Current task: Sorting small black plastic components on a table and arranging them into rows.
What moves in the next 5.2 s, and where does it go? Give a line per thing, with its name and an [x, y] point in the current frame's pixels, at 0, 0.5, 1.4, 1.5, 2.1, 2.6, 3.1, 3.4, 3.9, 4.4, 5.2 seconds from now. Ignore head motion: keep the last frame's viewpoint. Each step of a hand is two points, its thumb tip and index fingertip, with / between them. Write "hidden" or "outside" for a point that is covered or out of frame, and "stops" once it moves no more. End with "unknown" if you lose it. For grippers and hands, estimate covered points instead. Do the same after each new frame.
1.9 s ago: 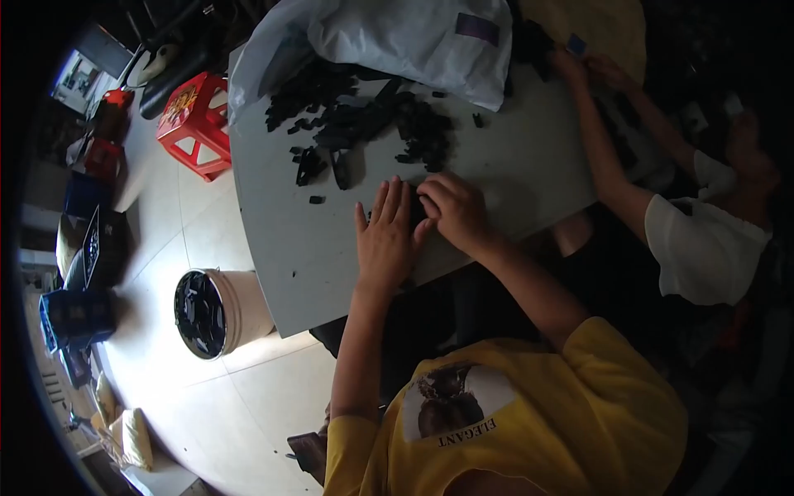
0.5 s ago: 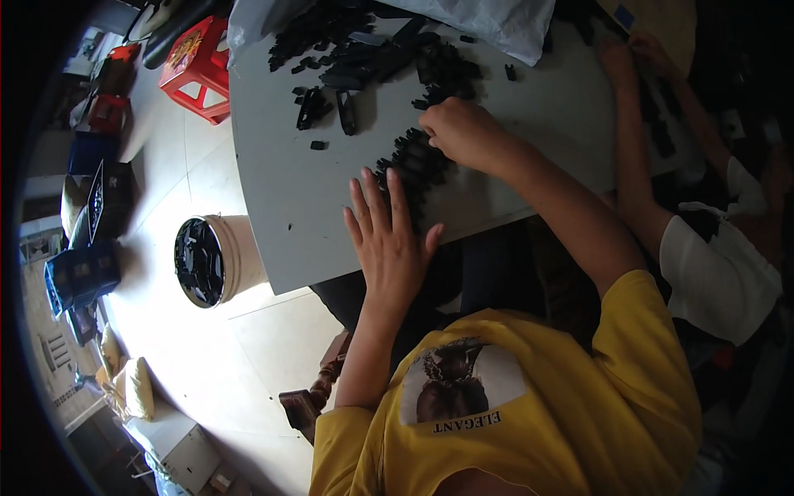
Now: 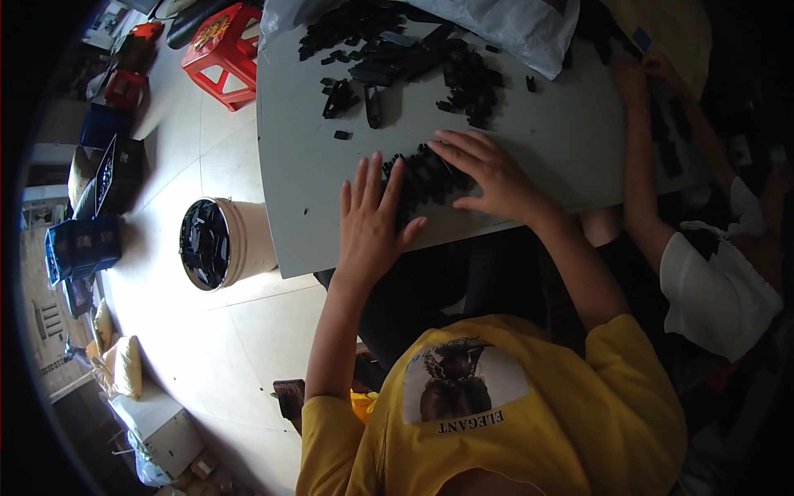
row of long black plastic shells: [424, 177] [420, 191] [407, 187] [405, 188] [413, 187] [406, 193] [413, 190] [413, 190] [409, 193] [405, 195] [411, 190]
small black plastic cap: [342, 135] [342, 135] [342, 135] [342, 135] [342, 135] [345, 132] [445, 148] [437, 149] [432, 150] hidden hidden
left hand: [422, 215]/[397, 159] [418, 217]/[415, 169] [451, 232]/[449, 189] [450, 232]/[450, 188] [451, 226]/[447, 191] [449, 225]/[447, 192] [478, 224]/[471, 184] [476, 222]/[470, 185] [474, 222]/[467, 185] [472, 220]/[464, 194] [466, 217]/[461, 199]
right hand: [454, 191]/[435, 142] [440, 203]/[412, 159] [467, 139]/[446, 125] [463, 142]/[440, 126] [367, 103]/[357, 94] [356, 131]/[354, 125] [460, 146]/[455, 140] [455, 148]/[448, 140] [452, 152]/[444, 144] [447, 144]/[439, 140] [435, 116]/[430, 109]

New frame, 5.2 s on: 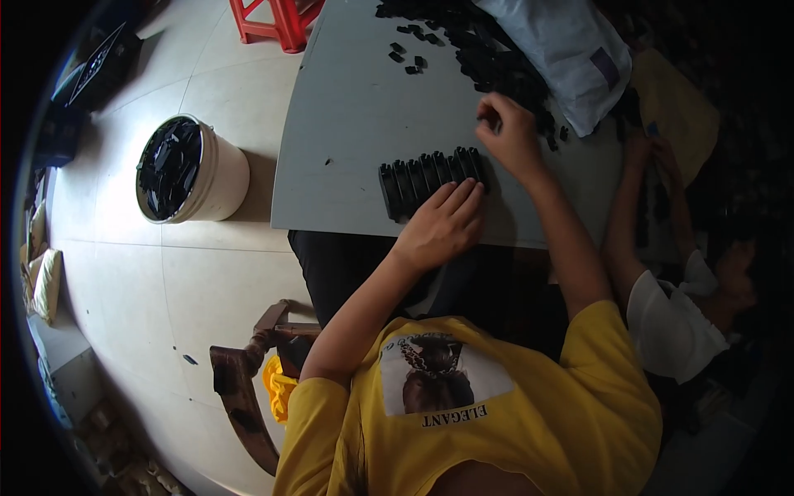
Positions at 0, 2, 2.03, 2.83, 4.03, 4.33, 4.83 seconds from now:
row of long black plastic shells: [432, 181] [435, 181] [435, 181] [399, 174] [430, 178] [428, 181] [435, 175]
left hand: [476, 224]/[476, 206] [457, 232]/[464, 205] [456, 231]/[463, 205] [427, 220]/[438, 192] [425, 223]/[443, 182] [428, 225]/[443, 186] [421, 219]/[435, 180]
right hand: [479, 124]/[479, 116] [468, 145]/[468, 139] [468, 151]/[469, 144] [431, 171]/[434, 178] [454, 157]/[447, 144] [446, 159]/[443, 152] [442, 145]/[434, 142]

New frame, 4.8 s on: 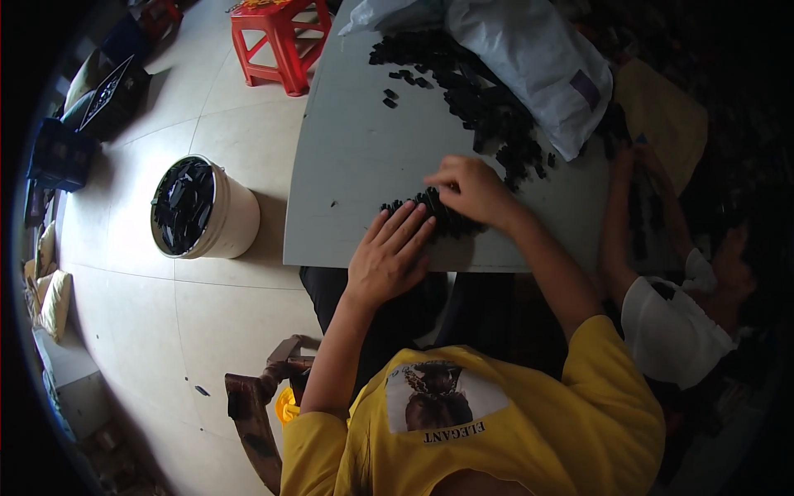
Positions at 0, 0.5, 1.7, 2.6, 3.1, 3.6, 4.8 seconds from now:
left hand: [423, 256]/[433, 219] [421, 255]/[427, 220] [422, 252]/[431, 222] [419, 250]/[425, 229] [419, 251]/[423, 227] [420, 250]/[422, 227] [417, 246]/[417, 233]
right hand: [438, 186]/[431, 183] [397, 118]/[407, 113] [433, 168]/[419, 166] [425, 209]/[420, 199] [426, 203]/[419, 204] [423, 88]/[414, 72] [424, 199]/[417, 193]

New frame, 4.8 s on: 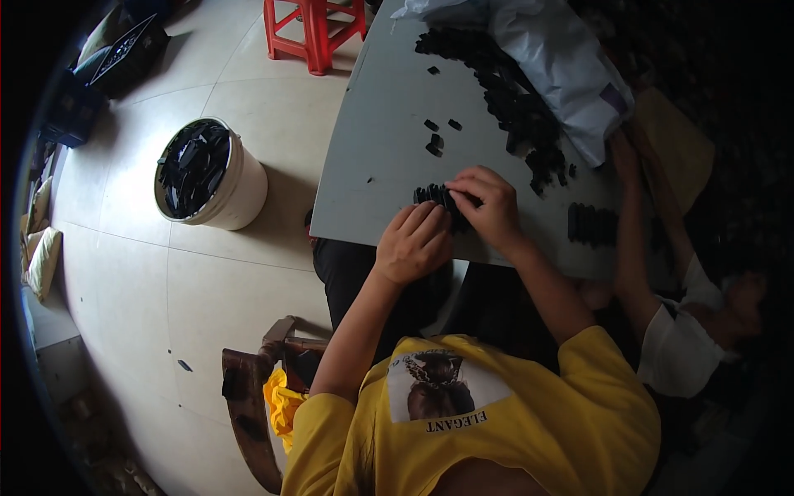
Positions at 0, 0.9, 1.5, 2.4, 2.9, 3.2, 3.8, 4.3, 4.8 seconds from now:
long black plastic shell: hidden hidden hidden hidden hidden hidden [516, 109] [525, 196] [507, 191]
small black plastic cap: [454, 124] [454, 124] [426, 185] hidden hidden hidden hidden hidden hidden
small black plastic cap: [433, 71] [433, 71] [433, 71] [433, 71] [433, 71] [436, 69] [414, 84] stops
left hand: [444, 232]/[447, 218] [447, 236]/[450, 219] [442, 232]/[440, 225] [437, 230]/[435, 225] [436, 229]/[435, 226] [436, 234]/[436, 229] [434, 231]/[433, 225] [452, 238]/[459, 225] [496, 220]/[509, 194]
right hand: [457, 187]/[451, 180] [465, 134]/[461, 126] [438, 190]/[428, 179] [433, 193]/[433, 196] [466, 110]/[461, 100] [437, 88]/[429, 71] [508, 113]/[510, 99] [529, 210]/[539, 200] [517, 211]/[520, 190]

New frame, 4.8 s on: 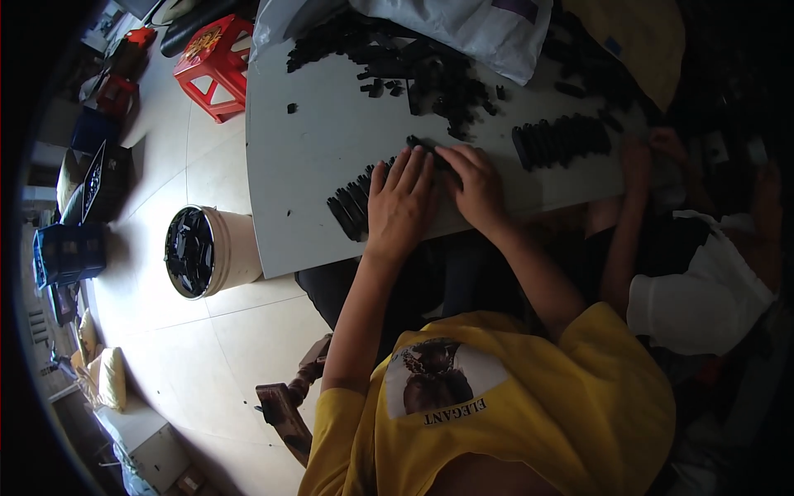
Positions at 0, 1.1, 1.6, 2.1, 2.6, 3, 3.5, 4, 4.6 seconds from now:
long black plastic shell: [429, 153] [411, 162] [402, 161] [400, 160] [400, 159] [400, 158] [398, 154] [404, 154] [416, 165]
left hand: [431, 187]/[429, 156] [429, 193]/[427, 172] [429, 192]/[429, 171] [429, 193]/[427, 171] [427, 196]/[427, 170] [432, 199]/[433, 169] [434, 201]/[439, 171] unknown
right hand: [455, 166]/[443, 145] [441, 170]/[441, 158] [442, 173]/[441, 167] [438, 159]/[446, 156] [434, 150]/[439, 149] [405, 90]/[411, 87] [432, 136]/[432, 130] [432, 140]/[426, 135] [441, 149]/[423, 144]

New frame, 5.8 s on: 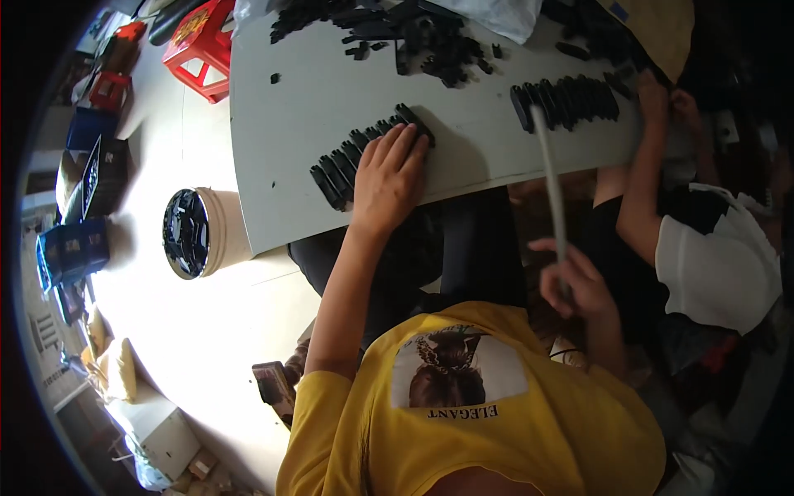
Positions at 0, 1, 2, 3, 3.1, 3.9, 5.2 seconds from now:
row of long black plastic shells: [367, 159] [378, 154] [377, 153] [373, 156] [373, 155] [377, 153] [389, 144]
long pale stick: [552, 198] [412, 61] [402, 104] [362, 92] [363, 89] [332, 124] [495, 120]
left hand: [413, 164]/[423, 134] [418, 174]/[418, 146] [386, 189]/[384, 155] [373, 192]/[368, 160] [370, 195]/[364, 164] [361, 215]/[357, 185] [359, 170]/[349, 136]
right hand: [561, 255]/[537, 237] [478, 162]/[456, 114] [462, 176]/[435, 136] [433, 179]/[399, 137] [432, 179]/[397, 134] [418, 194]/[380, 159] [534, 196]/[524, 159]

